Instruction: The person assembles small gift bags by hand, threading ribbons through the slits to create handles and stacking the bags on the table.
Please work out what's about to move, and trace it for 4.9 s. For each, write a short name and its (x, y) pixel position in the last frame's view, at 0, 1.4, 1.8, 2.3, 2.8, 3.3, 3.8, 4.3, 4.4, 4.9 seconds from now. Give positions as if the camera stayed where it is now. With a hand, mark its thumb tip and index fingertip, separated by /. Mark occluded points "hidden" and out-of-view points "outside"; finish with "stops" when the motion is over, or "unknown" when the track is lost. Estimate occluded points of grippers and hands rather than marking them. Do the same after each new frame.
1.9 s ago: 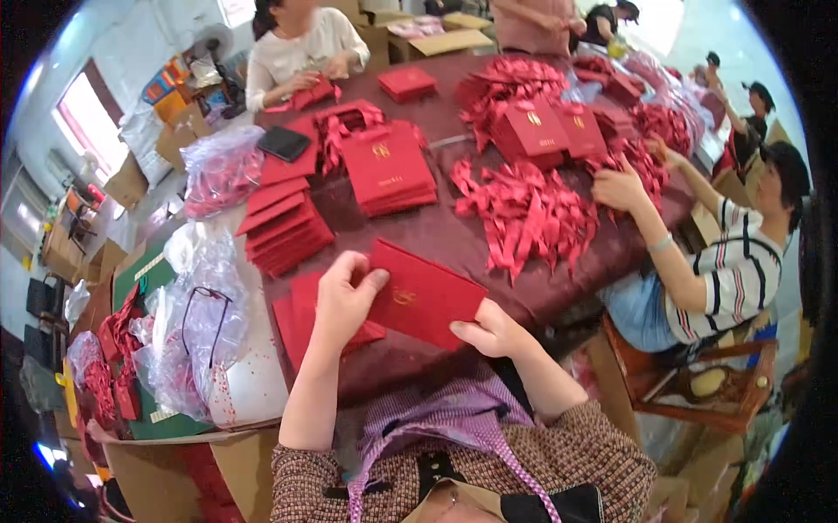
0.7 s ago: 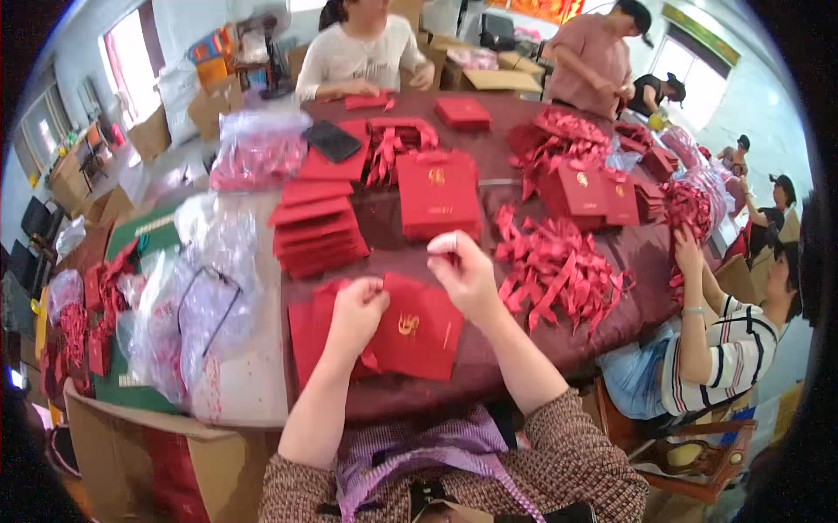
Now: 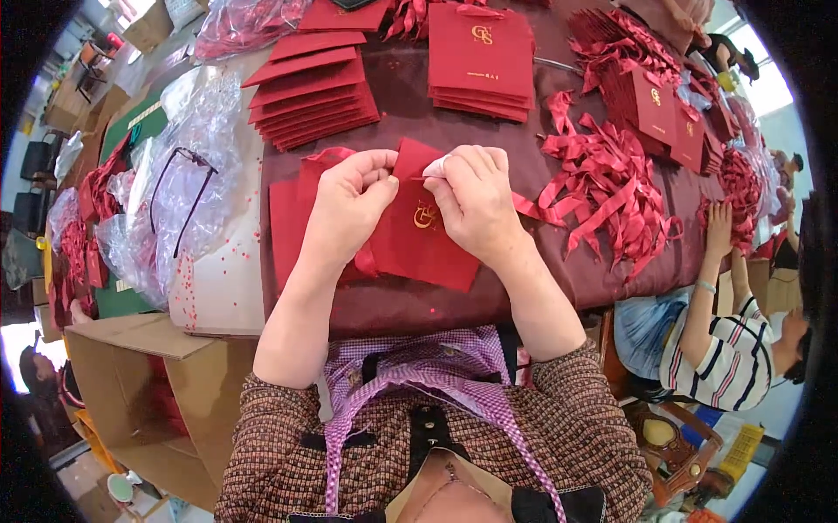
red paper gift bag with gold logo: (426, 220) (440, 235) (452, 228) (455, 265) (442, 270) (442, 237) (454, 241) (417, 207) (412, 202) (396, 193)
red satin ribbon: (521, 203) (524, 196) (450, 186) (465, 239) (462, 241) (480, 219) (490, 208) (469, 175) (447, 161) (483, 142)
left hand: (395, 178)/(400, 158) (404, 189)/(413, 166) (402, 191)/(411, 179) (423, 217)/(428, 209) (423, 213)/(425, 212) (392, 189)/(390, 150) (348, 161)/(351, 140) (370, 184)/(360, 184) (364, 181)/(354, 182) (345, 174)/(333, 179)
right hand: (433, 181)/(438, 177) (434, 184)/(444, 182) (453, 166)/(447, 147) (462, 204)/(457, 192) (462, 211)/(462, 202) (477, 173)/(482, 167) (475, 172)/(479, 166) (471, 161)/(466, 140) (467, 174)/(470, 148) (537, 157)/(518, 138)

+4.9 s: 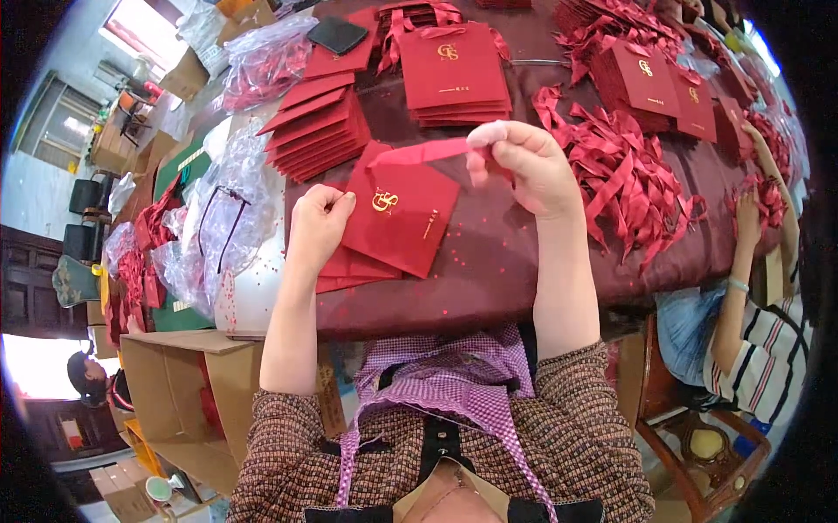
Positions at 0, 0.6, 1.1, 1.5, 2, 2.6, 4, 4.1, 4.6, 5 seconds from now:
red paper gift bag with gold logo: (397, 209) (406, 208) (418, 209) (414, 200) (416, 191) (434, 184) (438, 352) (434, 354) (419, 377) (421, 319)
red satin ribbon: (439, 150) (417, 174) (411, 172) (407, 164) (413, 160) (422, 164) (417, 365) (417, 367) (380, 350) (358, 280)
left hand: (349, 197)/(341, 203) (358, 196)/(355, 192) (367, 209)/(371, 197) (367, 215)/(374, 191) (371, 212)/(372, 193) (379, 213)/(382, 195) (390, 321)/(394, 317) (392, 322)/(397, 317) (386, 314)/(383, 312) (305, 244)/(311, 233)
right hand: (494, 152)/(471, 139) (447, 192)/(439, 186) (399, 215)/(403, 208) (398, 208)/(402, 199) (393, 206)/(402, 200) (399, 211)/(408, 210) (426, 324)/(424, 329) (425, 322)/(425, 326) (426, 346)/(422, 350) (434, 274)/(431, 274)

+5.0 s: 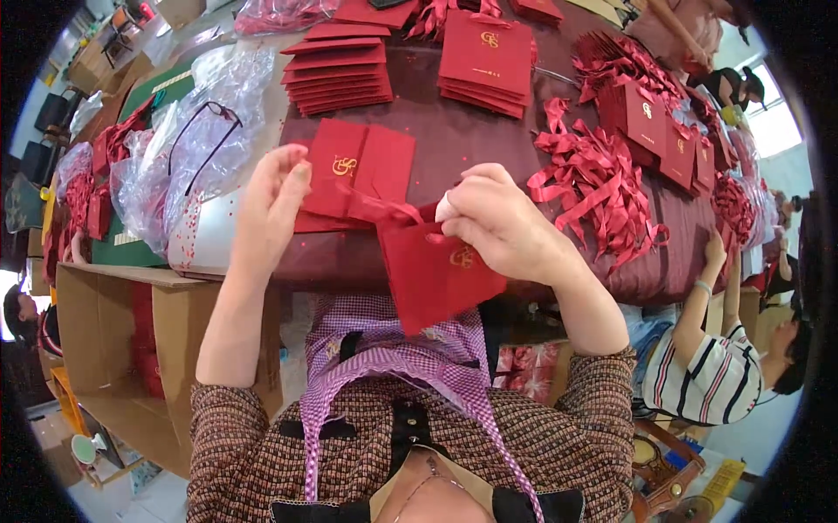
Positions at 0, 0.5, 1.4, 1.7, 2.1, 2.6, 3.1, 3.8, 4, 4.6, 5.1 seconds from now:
red paper gift bag with gold logo: (439, 268) (441, 248) (426, 201) (553, 18) outside (482, 57) (488, 50) (489, 43) stops
red paper gift bag with gold logo: (357, 171) (357, 171) (357, 171) (357, 171) (357, 171) (357, 171) (352, 170) (373, 179) (381, 180) (386, 193) (404, 198)
red satin ribbon: (390, 212) (443, 214) (415, 144) (488, 6) outside (483, 33) (495, 27) (490, 12) stops
red satin ribbon: hidden hidden hidden hidden hidden hidden hidden (536, 173) (497, 193) (516, 181) (519, 191)
left hand: (310, 173)/(314, 164) (400, 234)/(411, 229) (367, 180)/(394, 188) (320, 168)/(338, 164) (268, 186)/(276, 182) (284, 173)/(282, 170) (320, 170)/(304, 161) (334, 150)/(319, 146) (340, 148)/(327, 145) (350, 163)/(349, 150) (371, 172)/(371, 153)
right hand: (451, 228)/(451, 226) (472, 164)/(474, 165) (479, 254)/(447, 207) (604, 35)/(585, 17) outside (491, 91)/(479, 67) (494, 85)/(488, 57) (515, 203)/(521, 194) (475, 228)/(474, 222) (445, 206)/(449, 196) (437, 182)/(442, 172)

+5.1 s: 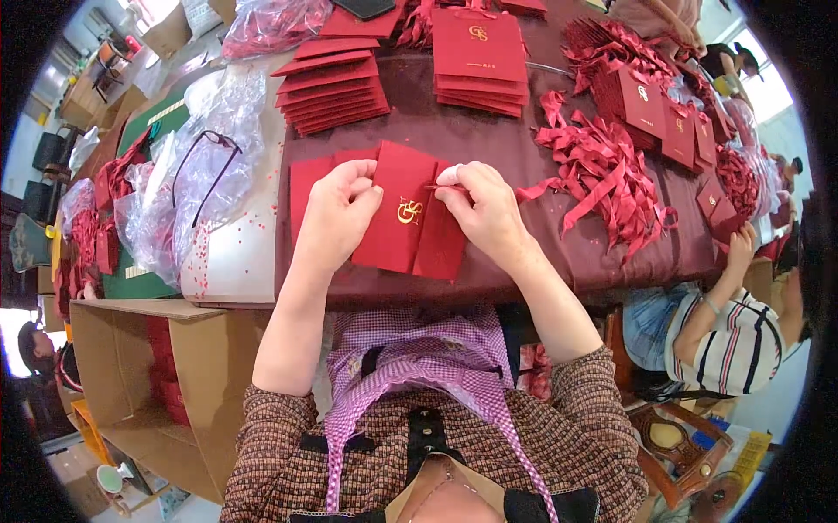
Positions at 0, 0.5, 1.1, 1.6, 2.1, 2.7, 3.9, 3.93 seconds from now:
red paper gift bag with gold logo: (414, 213) (427, 223) (437, 226) (453, 225) (462, 244) (472, 243) (451, 207) (452, 207)
red satin ribbon: (526, 194) (526, 195) (536, 201) (548, 200) (497, 253) (496, 220) (500, 187) (502, 187)
left hand: (379, 189)/(377, 170) (399, 199)/(398, 177) (413, 204)/(419, 177) (416, 203)/(426, 187) (429, 209)/(432, 198) (396, 206)/(393, 193) (394, 198)/(381, 200) (395, 197)/(381, 199)
right hand: (445, 192)/(448, 182) (435, 191)/(442, 185) (434, 193)/(441, 187) (452, 204)/(457, 196) (468, 203)/(460, 197) (486, 184)/(485, 177) (568, 218)/(554, 204) (578, 222)/(564, 208)

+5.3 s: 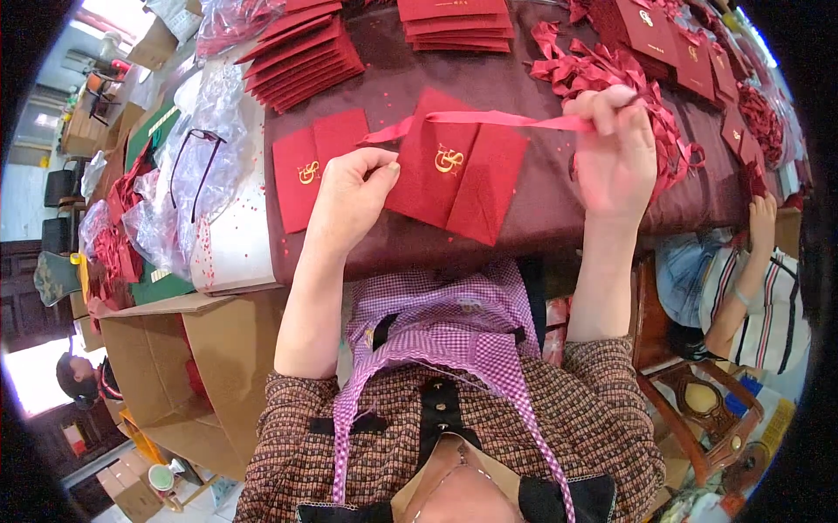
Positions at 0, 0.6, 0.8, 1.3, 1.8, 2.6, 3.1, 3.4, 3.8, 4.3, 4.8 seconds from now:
red paper gift bag with gold logo: (457, 166) (446, 150) (448, 147) (447, 140) (442, 136) (452, 159) (467, 234) (484, 210) (471, 204) (483, 206) (435, 143)
red satin ribbon: (504, 119) (438, 109) (443, 107) (445, 103) (436, 100) (446, 119) (423, 195) (402, 153) (468, 166) (468, 152) (387, 94)
left hand: (393, 166)/(400, 162) (401, 171)/(406, 155) (404, 183)/(408, 157) (407, 184)/(410, 159) (404, 179)/(406, 158) (414, 194)/(419, 184) (365, 173)/(375, 175) (321, 149)/(337, 142) (439, 202)/(437, 157) (438, 204)/(440, 161) (374, 149)/(383, 123)
right hand: (627, 117)/(605, 99) (436, 183)/(446, 176) (436, 182)/(446, 175) (438, 178)/(446, 175) (432, 175)/(440, 172) (460, 189)/(460, 174) (483, 206)/(483, 199) (495, 173)/(495, 165) (483, 124)/(481, 113) (504, 91)/(519, 104) (533, 161)/(552, 91)

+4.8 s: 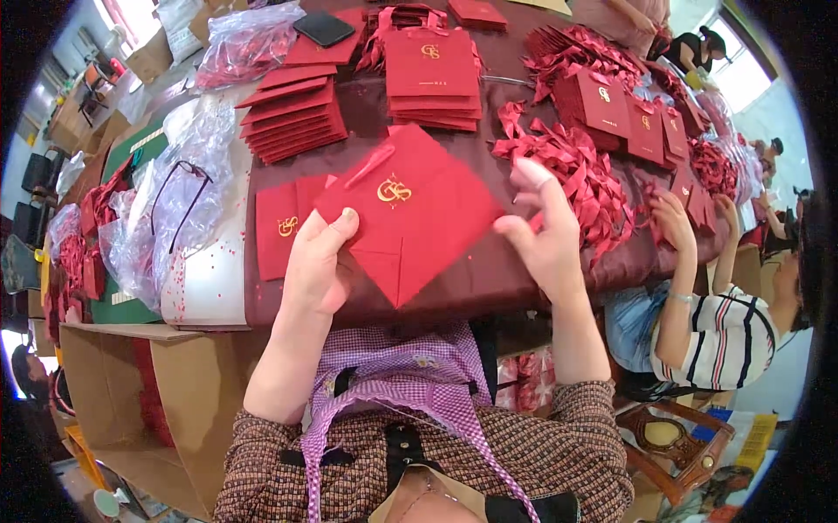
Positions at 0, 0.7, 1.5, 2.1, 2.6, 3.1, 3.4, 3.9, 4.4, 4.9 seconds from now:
red paper gift bag with gold logo: (406, 212) (397, 239) (388, 240) (385, 245) (389, 246) (389, 249) (391, 250) (400, 248) (410, 261) (423, 261)
red satin ribbon: (371, 165) (369, 210) (341, 171) (343, 172) (350, 181) (355, 187) (356, 188) (358, 193) (363, 212) (375, 210)
red satin ribbon: hidden hidden (531, 197) (490, 196) (486, 205) (485, 208) (487, 206) (492, 205) (498, 211) (507, 211)
left hand: (355, 213)/(363, 189) (352, 223)/(333, 194) (329, 171)/(332, 159) (359, 207)/(349, 196) (363, 216)/(363, 205) (366, 225)/(368, 207) (370, 226)/(370, 208) (371, 232)/(376, 210) (386, 243)/(390, 225) (393, 246)/(402, 225)
right hand: (488, 231)/(509, 172) (435, 277)/(411, 254) (524, 228)/(525, 218) (414, 218)/(413, 212) (402, 215)/(406, 209) (394, 215)/(402, 209) (393, 216)/(403, 216) (396, 224)/(407, 223) (402, 231)/(412, 231) (424, 236)/(426, 234)

